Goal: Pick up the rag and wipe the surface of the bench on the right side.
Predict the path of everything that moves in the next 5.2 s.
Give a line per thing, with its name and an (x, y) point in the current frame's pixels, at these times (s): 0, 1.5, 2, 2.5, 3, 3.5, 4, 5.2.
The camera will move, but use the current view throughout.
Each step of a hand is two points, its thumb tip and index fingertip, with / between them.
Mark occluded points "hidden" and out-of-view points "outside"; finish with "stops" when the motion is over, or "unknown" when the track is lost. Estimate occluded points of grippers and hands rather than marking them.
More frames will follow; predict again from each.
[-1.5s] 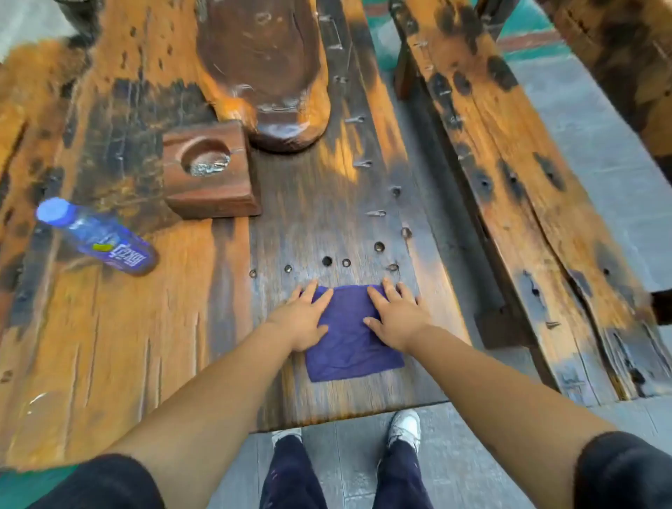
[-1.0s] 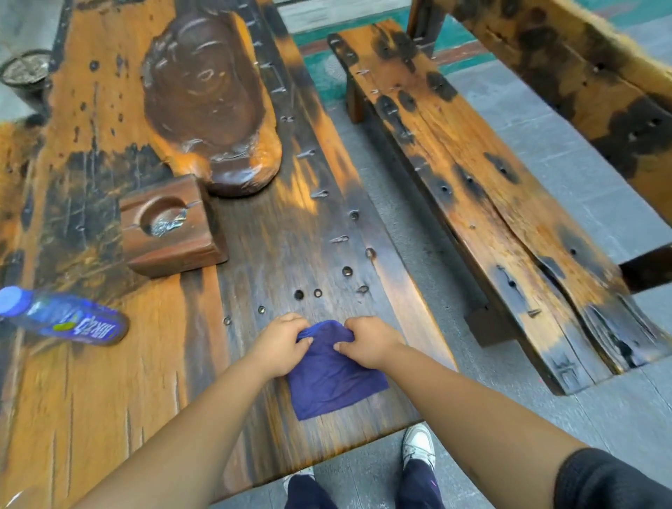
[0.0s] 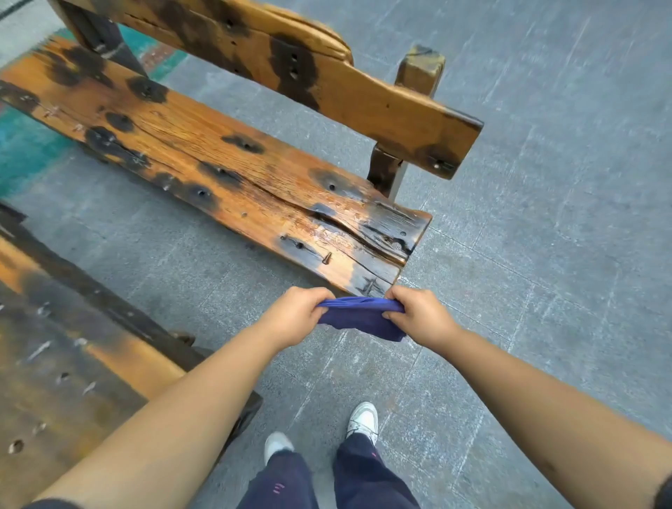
purple rag: (361, 316) (365, 233) (365, 202) (361, 208) (334, 261) (328, 259) (277, 222) (289, 223)
left hand: (323, 308)/(334, 307) (364, 227)/(363, 210) (364, 193)/(363, 176) (359, 202)/(357, 186) (331, 265)/(315, 255) (322, 262)/(309, 256) (272, 225)/(258, 218) (286, 224)/(274, 215)
right hand: (388, 315)/(388, 309) (367, 231)/(374, 215) (368, 195)/(374, 179) (362, 207)/(365, 190) (338, 263)/(327, 251) (320, 254)/(313, 246) (273, 219)/(263, 210) (288, 220)/(282, 209)

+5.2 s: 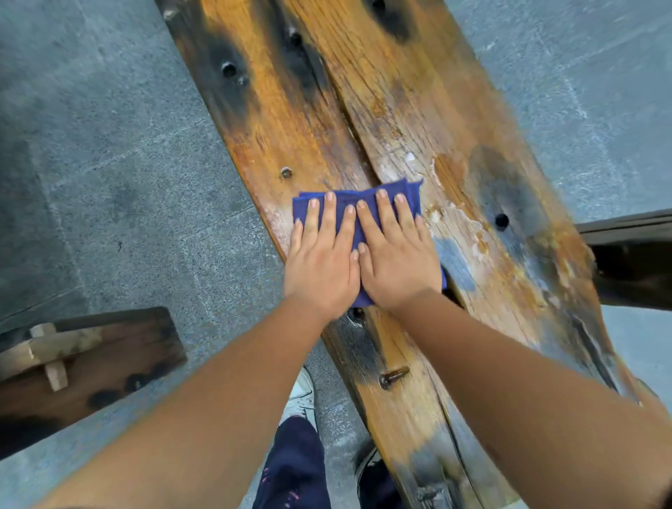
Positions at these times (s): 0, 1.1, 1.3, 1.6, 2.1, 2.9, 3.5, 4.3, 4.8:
purple rag: (364, 242) (448, 240) (459, 187) (471, 142) (472, 108) (384, 256) (327, 221) (268, 85) (245, 24)
left hand: (354, 250)/(345, 210) (442, 240)/(440, 198) (454, 185)/(455, 143) (464, 138)/(475, 98) (477, 96)/(488, 60) (373, 261)/(359, 220) (310, 211)/(290, 179) (252, 79)/(227, 49) (233, 20)/outside
right hand: (364, 244)/(367, 205) (453, 242)/(461, 206) (465, 186)/(477, 151) (478, 137)/(496, 106) (485, 97)/(498, 71) (384, 257)/(385, 220) (327, 216)/(322, 183) (263, 72)/(253, 46) (242, 13)/outside

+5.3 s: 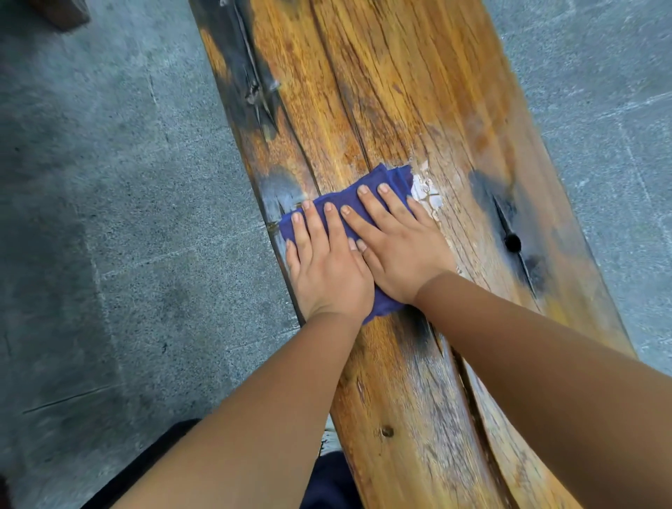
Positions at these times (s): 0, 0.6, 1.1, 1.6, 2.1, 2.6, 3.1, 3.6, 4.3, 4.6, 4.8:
purple rag: (358, 245) (422, 379) (451, 446) (470, 333) (490, 175) (497, 115) (471, 144) (356, 272) (303, 186) (285, 129) (276, 96)
left hand: (346, 244)/(323, 209) (414, 375)/(403, 323) (443, 436)/(439, 386) (463, 321)/(462, 273) (491, 164)/(492, 118) (507, 101)/(516, 58) (465, 141)/(465, 97) (343, 276)/(327, 237) (292, 187)/(273, 150) (274, 132)/(256, 99) (268, 99)/(248, 61)
right hand: (360, 239)/(351, 208) (427, 382)/(430, 337) (455, 444)/(461, 396) (473, 327)/(485, 286) (500, 166)/(516, 130) (516, 99)/(532, 67) (475, 142)/(488, 108) (352, 277)/(358, 237) (300, 183)/(302, 148) (282, 126)/(279, 92) (274, 90)/(270, 55)

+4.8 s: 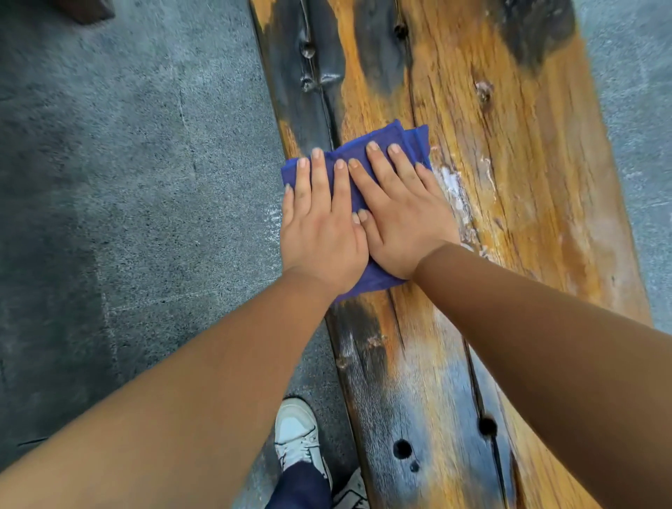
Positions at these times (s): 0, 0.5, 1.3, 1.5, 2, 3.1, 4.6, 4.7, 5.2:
purple rag: (361, 210) (358, 152) (454, 363) (456, 353) (496, 234) (527, 53) (334, 71) (328, 38) outside
left hand: (352, 214)/(333, 165) (352, 148)/(333, 99) (450, 361)/(449, 304) (451, 347)/(455, 295) (491, 226)/(498, 176) (536, 39)/outside (323, 66)/(309, 26) (317, 30)/outside outside
right hand: (362, 208)/(359, 162) (359, 144)/(360, 100) (456, 365)/(470, 322) (459, 352)/(471, 310) (500, 231)/(514, 191) (541, 43)/(563, 13) (331, 62)/(335, 26) (326, 22)/outside outside

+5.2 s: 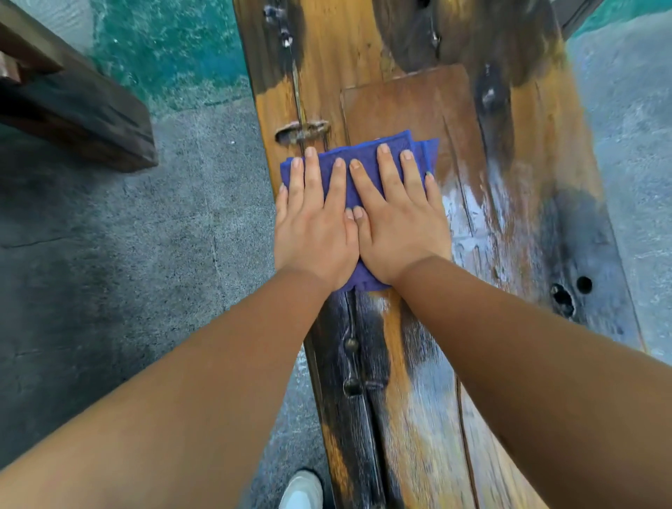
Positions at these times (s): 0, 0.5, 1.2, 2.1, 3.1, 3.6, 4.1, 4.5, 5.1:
purple rag: (359, 211) (360, 195) (365, 200) (478, 312) (523, 57) (521, 53) (431, 147) (351, 246) (381, 66)
left hand: (347, 207)/(334, 161) (347, 196)/(333, 153) (354, 205)/(338, 158) (477, 305)/(486, 254) (529, 40)/outside (533, 38)/outside (425, 134)/(425, 90) (338, 240)/(334, 194) (373, 47)/(376, 11)
right hand: (359, 205)/(363, 162) (359, 191)/(363, 153) (366, 200)/(367, 160) (478, 310)/(498, 272) (538, 42)/(558, 11) (541, 39)/(563, 3) (431, 143)/(448, 111) (349, 248)/(361, 215) (380, 56)/(399, 27)

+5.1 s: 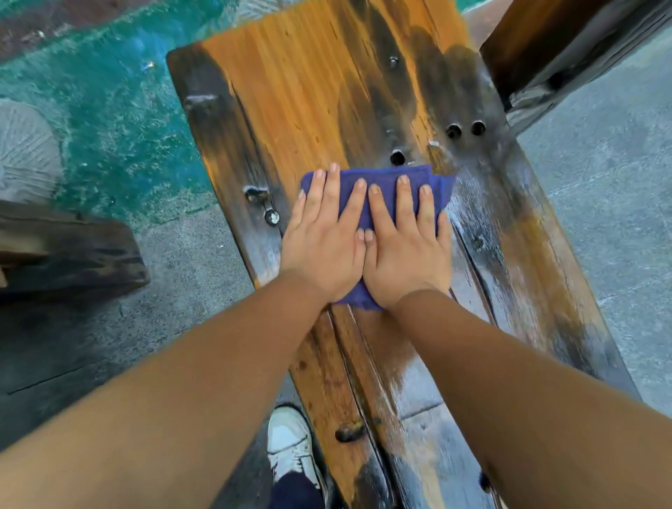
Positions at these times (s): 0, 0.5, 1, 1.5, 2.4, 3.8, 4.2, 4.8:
purple rag: (371, 233) (379, 112) (381, 37) (378, 12) (287, 221) (231, 68) (226, 65) (209, 37)
left hand: (361, 225)/(355, 181) (366, 102)/(366, 57) (369, 25)/outside (367, 1)/outside (272, 224)/(259, 188) (207, 40)/(215, 58) (209, 36)/(211, 59) (152, 34)/(150, 33)
right hand: (369, 227)/(379, 188) (377, 105)/(389, 69) (381, 28)/outside outside (283, 220)/(288, 184) (220, 31)/(240, 39) (223, 30)/(243, 39) (239, 8)/(246, 3)

